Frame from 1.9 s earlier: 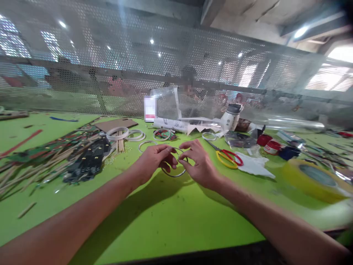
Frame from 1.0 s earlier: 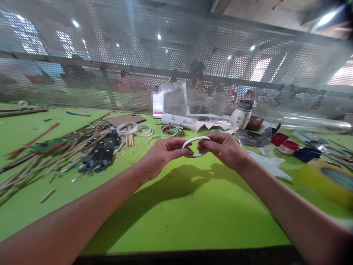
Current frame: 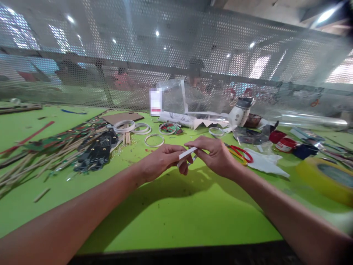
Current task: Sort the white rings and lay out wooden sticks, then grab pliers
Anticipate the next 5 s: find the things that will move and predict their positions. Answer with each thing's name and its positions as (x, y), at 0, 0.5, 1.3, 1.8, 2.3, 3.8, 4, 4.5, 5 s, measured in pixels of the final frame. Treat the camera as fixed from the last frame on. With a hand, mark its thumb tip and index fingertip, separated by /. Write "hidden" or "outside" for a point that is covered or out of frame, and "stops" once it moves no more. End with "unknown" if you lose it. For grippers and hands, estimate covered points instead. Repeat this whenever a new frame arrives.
white ring: (187, 157) (187, 163) (189, 154) (193, 146) (195, 144) (184, 155) (179, 151) (161, 150) (159, 146)
left hand: (190, 154)/(191, 166) (181, 145)/(190, 161) (185, 158)/(193, 149) (184, 153)/(185, 133) (175, 148)/(178, 147) (180, 171)/(184, 172) (177, 169)/(181, 168) (164, 157)/(167, 158) (161, 154)/(164, 157)
right hand: (194, 149)/(184, 148) (193, 152)/(184, 156) (193, 146)/(193, 152) (193, 142)/(196, 148) (199, 140)/(200, 145) (190, 136)/(192, 137) (177, 132)/(179, 131) (175, 132)/(177, 129) (175, 129)/(177, 127)

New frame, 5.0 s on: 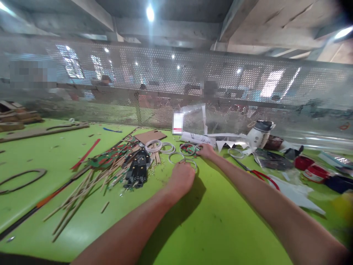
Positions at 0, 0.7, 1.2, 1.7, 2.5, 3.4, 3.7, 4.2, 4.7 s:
white ring: (188, 167) (178, 162) (177, 160) (177, 160) (177, 160) (177, 160) (177, 160) hidden hidden
green and red patterned paper: (191, 149) (200, 146) (204, 161) (208, 171) (199, 177) (200, 164) (200, 170) (182, 158) (178, 154)
left hand: (189, 174)/(190, 177) (182, 168)/(181, 169) (195, 158)/(196, 159) (212, 177)/(210, 174) (199, 175)/(199, 170) (193, 162)/(196, 157) (202, 168)/(202, 161) (181, 154)/(180, 152) (178, 151)/(175, 153)
right hand: (196, 148)/(197, 145) (205, 136)/(206, 133) (206, 148)/(206, 145) (228, 153)/(220, 157) (195, 149)/(194, 145) (211, 154)/(203, 152) (208, 159)/(200, 153) (197, 151)/(198, 153) (193, 149)/(194, 149)

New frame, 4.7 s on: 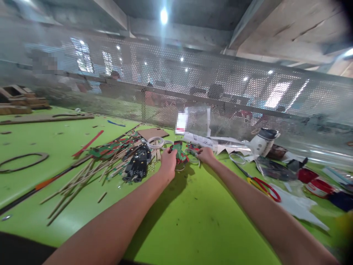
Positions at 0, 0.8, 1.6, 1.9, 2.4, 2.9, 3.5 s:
white ring: hidden hidden (179, 163) (179, 161) (175, 160) (177, 150) (201, 153)
white ring: (192, 157) (189, 156) (195, 149) (197, 159) (198, 159) (196, 153) (201, 155)
green and red patterned paper: (179, 152) (188, 156) (195, 149) (193, 149) (196, 151) (196, 151) hidden
left hand: (179, 149)/(176, 151) (189, 156)/(189, 151) (183, 156)/(184, 152) (187, 165)/(187, 164) (180, 166)/(185, 164) (180, 154)/(184, 152) (197, 152)/(200, 152)
right hand: (194, 150)/(195, 149) (192, 154)/(193, 156) (196, 146)/(197, 145) (196, 152)/(198, 149) (200, 156)/(202, 154) (198, 152)/(201, 150) (223, 175)/(218, 176)

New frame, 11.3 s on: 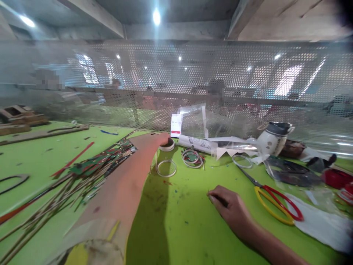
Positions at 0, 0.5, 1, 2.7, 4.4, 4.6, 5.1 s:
white ring: (191, 157) (191, 157) (191, 157) (196, 158) (174, 169) (175, 169) (174, 172)
thin white ring: (167, 169) (167, 169) (174, 158) (195, 159) (174, 172) (175, 172) (174, 175)
white ring: (192, 160) (192, 160) (192, 160) (198, 160) (177, 171) stops
white ring: (242, 160) (242, 160) (242, 160) (242, 160) (245, 159) (214, 155) (167, 143)
right hand: (211, 197)/(208, 202) (211, 197)/(208, 201) (210, 195)/(205, 197) (209, 195)/(205, 198) (246, 160)/(247, 163) (219, 155)/(222, 159) (172, 141)/(175, 141)

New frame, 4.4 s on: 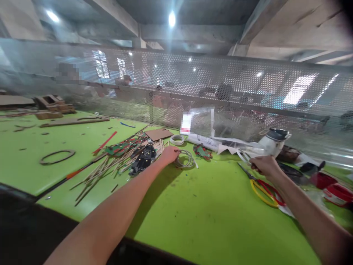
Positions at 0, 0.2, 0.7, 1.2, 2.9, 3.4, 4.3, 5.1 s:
thin white ring: (184, 161) (184, 161) (184, 164) (187, 159) (183, 154) stops
white ring: (186, 161) (186, 161) (185, 163) (189, 158) (184, 153) stops
white ring: (244, 157) (218, 150) (178, 137) stops
short wooden sticks: (161, 146) (161, 146) (161, 146) (161, 146) (170, 150) (162, 148) hidden (167, 144)
left hand: (181, 152)/(178, 156) (182, 154)/(179, 155) (178, 158)/(178, 158) (179, 154)/(181, 154) (167, 145)/(171, 142) (156, 142)/(159, 141) (174, 147)/(172, 144) (168, 145)/(165, 142)
right hand: (245, 158)/(246, 161) (223, 152)/(225, 155) (182, 136)/(184, 137) (193, 146)/(194, 148) (202, 151)/(200, 155) (199, 163)/(200, 166) (206, 181)/(203, 185) (206, 183)/(204, 187)

